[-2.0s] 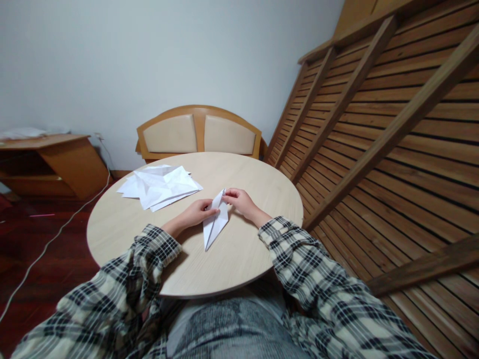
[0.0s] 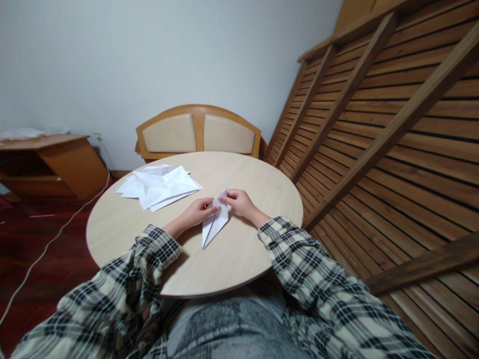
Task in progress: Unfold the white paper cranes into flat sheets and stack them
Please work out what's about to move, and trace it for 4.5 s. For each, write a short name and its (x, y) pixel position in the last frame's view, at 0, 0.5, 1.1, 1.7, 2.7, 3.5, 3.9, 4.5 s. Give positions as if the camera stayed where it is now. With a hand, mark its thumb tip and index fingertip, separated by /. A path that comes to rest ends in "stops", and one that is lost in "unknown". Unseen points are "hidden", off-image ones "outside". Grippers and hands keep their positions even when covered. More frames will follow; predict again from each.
folded white paper crane: (216, 217) (216, 220) (216, 215) (213, 205) (214, 201) (217, 211) (217, 222) (217, 229)
left hand: (220, 208)/(217, 213) (221, 211)/(213, 216) (219, 206)/(213, 212) (213, 195)/(211, 194) (212, 193)/(211, 201) (217, 203)/(216, 209) (215, 199)/(211, 208) (214, 195)/(208, 205)
right hand: (219, 198)/(223, 204) (221, 192)/(227, 200) (229, 182)/(228, 191) (219, 199)/(217, 190) (220, 197)/(220, 185) (219, 195)/(223, 201) (216, 204)/(223, 210) (213, 213)/(224, 217)

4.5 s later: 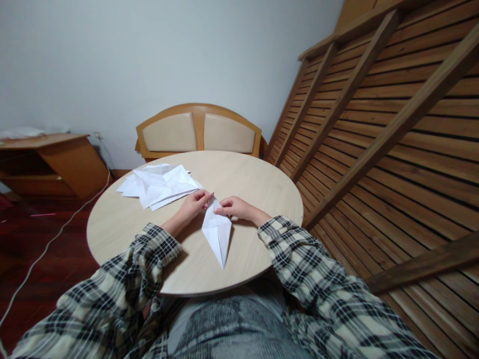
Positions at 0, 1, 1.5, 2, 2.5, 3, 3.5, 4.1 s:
folded white paper crane: (217, 228) (213, 205) (217, 188) (218, 188) (222, 196) (220, 201) stops
left hand: (214, 194)/(208, 204) (203, 185)/(202, 192) (213, 193)/(213, 200) (212, 193)/(213, 200) (214, 198)/(211, 197) (210, 202)/(208, 192) (216, 214)/(213, 205) (215, 213)/(211, 210)
right hand: (213, 213)/(224, 216) (217, 202)/(223, 207) (221, 188)/(224, 197) (234, 180)/(236, 184) (232, 186)/(240, 172) (234, 192)/(236, 178) (233, 195)/(232, 182) (234, 195)/(230, 188)

